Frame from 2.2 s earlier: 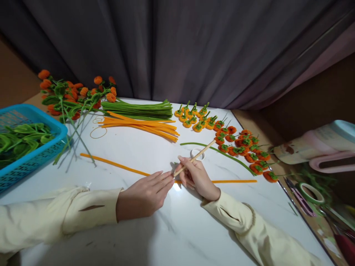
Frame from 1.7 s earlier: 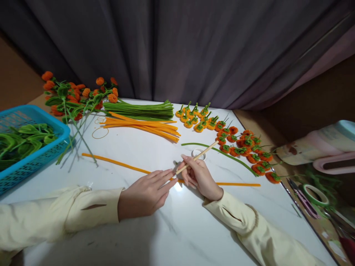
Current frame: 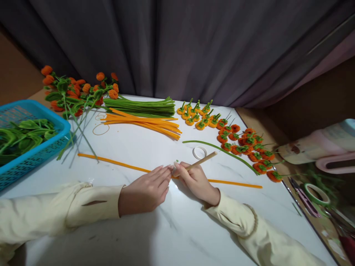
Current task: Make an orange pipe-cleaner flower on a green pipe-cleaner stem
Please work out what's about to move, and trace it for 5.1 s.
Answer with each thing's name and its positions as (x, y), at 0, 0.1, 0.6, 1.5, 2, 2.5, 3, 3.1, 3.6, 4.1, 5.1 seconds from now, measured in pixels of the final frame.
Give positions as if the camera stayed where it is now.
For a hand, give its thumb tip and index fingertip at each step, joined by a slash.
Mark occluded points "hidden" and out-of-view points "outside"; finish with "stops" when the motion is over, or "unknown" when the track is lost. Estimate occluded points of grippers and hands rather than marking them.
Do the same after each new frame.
long orange pipe cleaner: (174, 177) (175, 177) (147, 171) (185, 178) (202, 72) (120, 98) (111, 113) (112, 119) (118, 131) (116, 127) (114, 129)
wooden stick: (196, 164) (197, 163) (191, 179) (226, 201) hidden hidden (180, 175) (179, 184) (181, 188) (181, 193) (182, 186)
left hand: (168, 187)/(174, 175) (168, 187)/(173, 174) (166, 188)/(172, 176) (136, 179)/(133, 188) (140, 211)/(132, 214) (165, 163)/(158, 173) (162, 157)/(156, 166) (163, 157)/(157, 166) (179, 178)/(168, 176) (176, 184)/(159, 190) (172, 185)/(171, 185)
right hand: (176, 164)/(176, 180) (177, 162)/(176, 179) (171, 173)/(175, 185) (192, 175)/(203, 176) unknown

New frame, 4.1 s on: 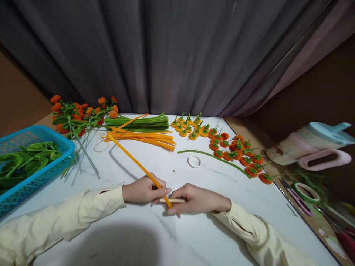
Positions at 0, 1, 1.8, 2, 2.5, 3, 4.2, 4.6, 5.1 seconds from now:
long orange pipe cleaner: (116, 143) (114, 145) (120, 141) (117, 144) (117, 146) (118, 143) (124, 136) (125, 125) (125, 125)
wooden stick: (177, 201) (177, 195) (174, 193) (175, 194) (174, 195) (174, 196) (172, 194) (168, 194) (166, 192)
left hand: (172, 192)/(157, 200) (169, 194)/(168, 194) (169, 197)/(162, 198) (168, 195)/(162, 197) (167, 198)/(163, 200) (168, 196)/(164, 199) (171, 187)/(161, 188) (170, 184)/(163, 186) (170, 179)/(161, 182)
right hand: (169, 213)/(172, 214) (169, 200)/(167, 200) (171, 200)/(166, 185) (172, 199)/(169, 190) (172, 202)/(169, 192) (170, 202)/(166, 183) (168, 198)/(162, 198) (177, 204)/(161, 189) (175, 203)/(162, 188)

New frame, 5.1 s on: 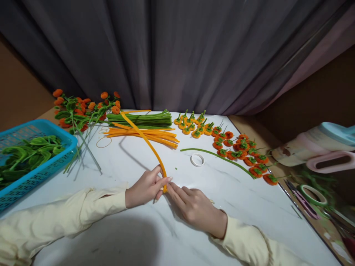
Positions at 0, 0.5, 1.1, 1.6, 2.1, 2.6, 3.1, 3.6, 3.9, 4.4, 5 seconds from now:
long orange pipe cleaner: (128, 120) (147, 113) (121, 140) (129, 137) (116, 133) (120, 125) (134, 113) (126, 118) (152, 102) (159, 91) (138, 107)
wooden stick: (169, 190) (170, 191) (186, 192) (185, 198) (193, 192) (184, 186) (176, 186) (177, 185) (176, 181) (175, 178) (186, 189)
left hand: (173, 177)/(163, 180) (173, 180)/(165, 182) (178, 178)/(169, 186) (182, 188)/(171, 194) (178, 183)/(174, 204) (176, 187)/(166, 204) (174, 185)/(169, 199) (174, 187)/(171, 196) (173, 182)/(169, 193) (170, 180)/(168, 189) (171, 185)/(167, 195)
right hand: (177, 201)/(165, 186) (174, 198)/(165, 191) (180, 200)/(169, 188) (181, 209)/(168, 196) (182, 202)/(171, 190) (180, 193)/(170, 184) (176, 188)/(172, 191) (179, 186)/(173, 190) (184, 188)/(173, 184) (187, 187)/(172, 180) (193, 177)/(178, 164)

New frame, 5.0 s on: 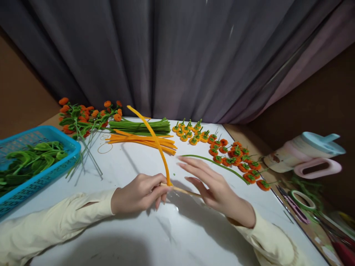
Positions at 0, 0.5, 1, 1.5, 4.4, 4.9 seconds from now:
long orange pipe cleaner: (141, 117) (122, 159) hidden hidden (211, 220) (238, 214)
wooden stick: (183, 191) (158, 173) hidden hidden (173, 208) (179, 209)
left hand: (169, 188)/(165, 197) (115, 182)/(125, 187) unknown
right hand: (190, 180)/(175, 168) (117, 140)/(110, 134) unknown

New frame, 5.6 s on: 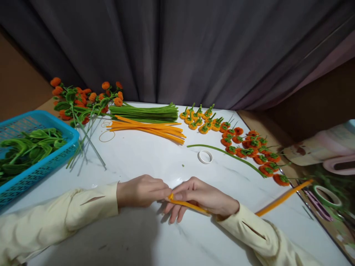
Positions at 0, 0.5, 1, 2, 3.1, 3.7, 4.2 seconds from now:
long orange pipe cleaner: (205, 212) (207, 214) (265, 216) (241, 200) (243, 202) (246, 192) (265, 211)
wooden stick: (189, 205) (189, 206) (186, 202) (181, 194) (193, 183) (200, 204) (198, 206)
left hand: (161, 194)/(172, 197) (159, 191)/(172, 197) (160, 191)/(179, 195) (160, 189)/(173, 195) (172, 176)/(170, 190) (170, 188)/(166, 201) (167, 191)/(172, 195)
right hand: (173, 197)/(165, 210) (173, 197)/(165, 211) (173, 199)/(166, 206) (174, 186)/(174, 197) (191, 185)/(176, 184) (176, 188)/(178, 200) (175, 191)/(178, 208)

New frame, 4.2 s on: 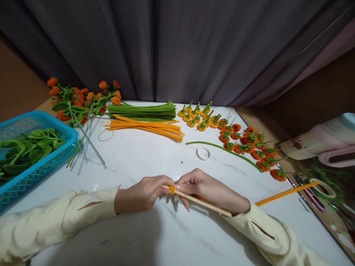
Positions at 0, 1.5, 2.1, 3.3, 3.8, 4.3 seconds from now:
long orange pipe cleaner: (261, 202) (241, 232) (218, 209) (237, 220) (228, 212) (224, 214)
wooden stick: (197, 200) (198, 198) (199, 204) (193, 211) (192, 211) (193, 219)
small white tape roll: (203, 153) (203, 153) (203, 153) (201, 153) (193, 162) (179, 182)
left hand: (166, 187)/(172, 191) (169, 189)/(175, 192) (174, 180)/(173, 191) (175, 181)/(169, 191) (175, 180)/(167, 191) (173, 187)/(171, 196)
right hand: (174, 186)/(178, 203) (180, 188)/(190, 202) (177, 183)/(188, 195) (198, 153)/(199, 156) (194, 165)/(190, 157) (178, 191)/(176, 177)

